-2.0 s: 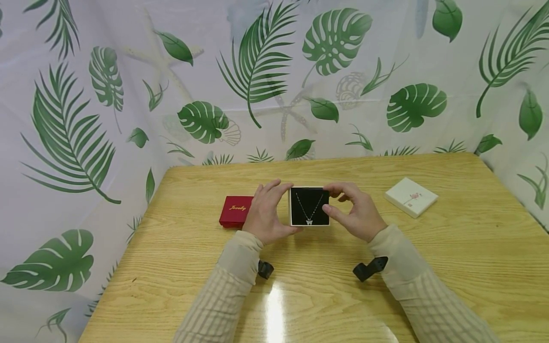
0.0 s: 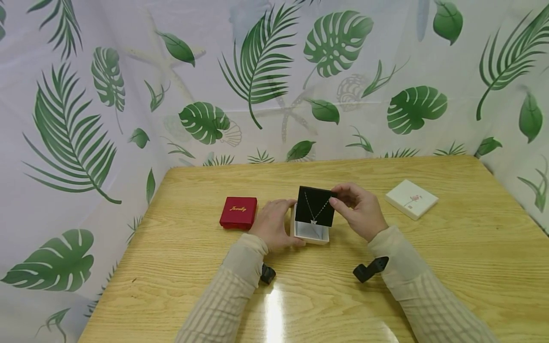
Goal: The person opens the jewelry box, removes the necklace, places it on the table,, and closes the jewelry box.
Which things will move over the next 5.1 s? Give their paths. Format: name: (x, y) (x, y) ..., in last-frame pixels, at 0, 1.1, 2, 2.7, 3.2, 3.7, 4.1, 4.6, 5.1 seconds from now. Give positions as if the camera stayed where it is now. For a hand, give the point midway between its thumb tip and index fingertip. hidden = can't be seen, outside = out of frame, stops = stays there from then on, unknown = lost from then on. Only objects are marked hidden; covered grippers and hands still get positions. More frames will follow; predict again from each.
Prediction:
left hand: (307, 217) (308, 203) (309, 201) (309, 202) (310, 203) (312, 206) (311, 204) stops
right hand: (335, 193) (336, 194) (335, 192) (333, 194) (334, 183) (324, 188) (315, 191) (313, 198) (314, 197)

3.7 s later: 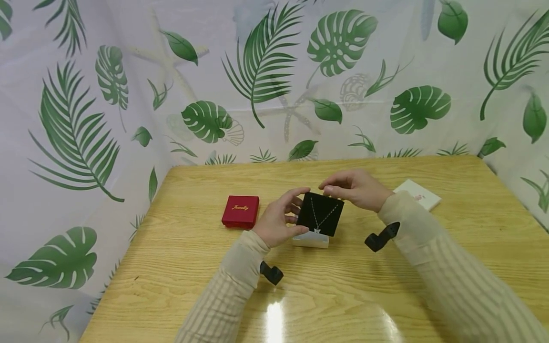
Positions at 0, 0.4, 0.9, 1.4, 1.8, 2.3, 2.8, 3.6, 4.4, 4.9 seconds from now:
silver butterfly necklace: (319, 219) (318, 216) (317, 212) (318, 212) (318, 212) (322, 212) (327, 214) (332, 217) stops
right hand: (327, 188) (318, 191) (316, 198) (317, 197) (317, 196) (320, 192) (322, 190) (324, 189) (323, 193) (326, 190)

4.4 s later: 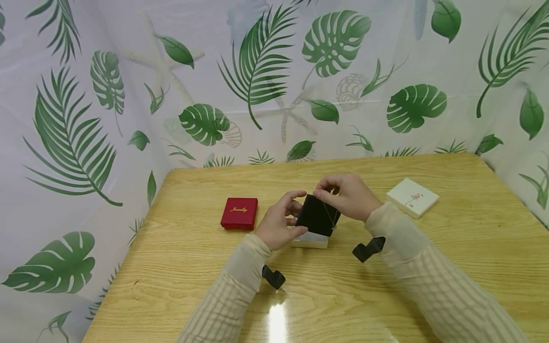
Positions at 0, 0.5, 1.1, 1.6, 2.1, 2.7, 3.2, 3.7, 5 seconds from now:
silver butterfly necklace: (331, 216) (332, 216) (334, 216) (334, 211) (332, 205) (335, 199) (334, 207) stops
right hand: (320, 192) (324, 189) (325, 190) (326, 190) (332, 183) (337, 178) (336, 199) (329, 209) (335, 188)

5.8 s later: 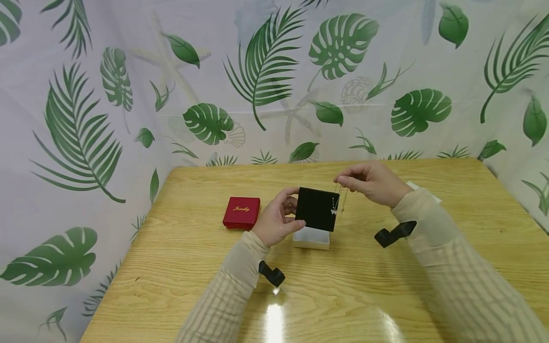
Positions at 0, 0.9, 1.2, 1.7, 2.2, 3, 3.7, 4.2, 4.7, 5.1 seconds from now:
black foam insert: (317, 209) (317, 221) (315, 222) (311, 223) (313, 229) (318, 235) stops
silver butterfly necklace: (339, 200) (348, 207) (348, 204) (347, 202) (342, 215) (323, 221) (340, 216) (350, 205) (359, 204) (362, 215)
left hand: (311, 203) (310, 204) (311, 208) (308, 209) (308, 212) (328, 216) (324, 212) (322, 212) (334, 222) (357, 240)
right hand: (341, 180) (346, 178) (347, 179) (347, 182) (339, 192) (323, 207) (344, 205) (369, 191) (378, 182) (372, 178)

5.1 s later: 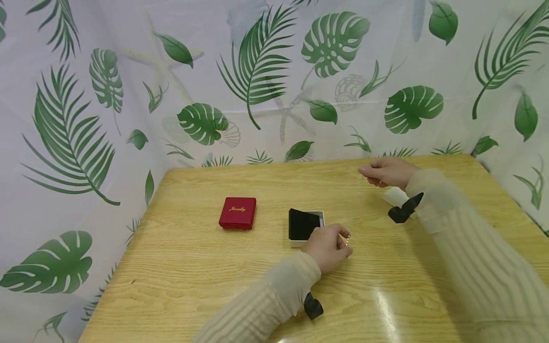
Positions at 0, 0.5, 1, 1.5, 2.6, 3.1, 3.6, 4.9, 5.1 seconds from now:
silver butterfly necklace: (353, 208) (353, 213) (350, 213) (350, 213) (347, 197) stops
left hand: (352, 237) (361, 244) (360, 249) (357, 242) (343, 226) (310, 212) (303, 218) stops
right hand: (367, 175) (351, 182) (346, 183) (347, 187) (345, 178) (340, 196) (333, 214) (325, 224) (325, 223)

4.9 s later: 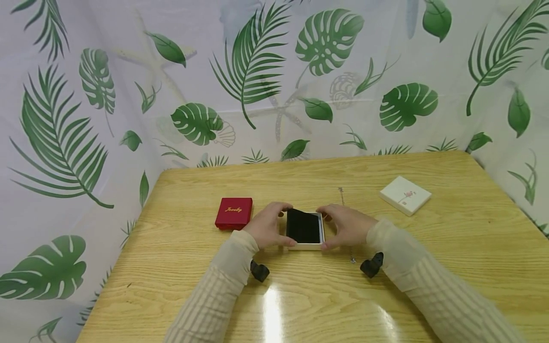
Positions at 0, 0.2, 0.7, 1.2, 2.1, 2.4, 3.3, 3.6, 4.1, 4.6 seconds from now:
white jewelry box base: (305, 232) (305, 229) (306, 227) (306, 224) (307, 223) (305, 223) (311, 218) (311, 220) (312, 220) (307, 216)
left hand: (301, 220) (302, 218) (303, 217) (303, 212) (302, 206) (300, 206) (307, 215) (308, 216) (309, 216) (305, 214)
right hand: (322, 223) (322, 222) (321, 220) (322, 219) (323, 218) (322, 218) (329, 215) (328, 215) (329, 214) (361, 196)

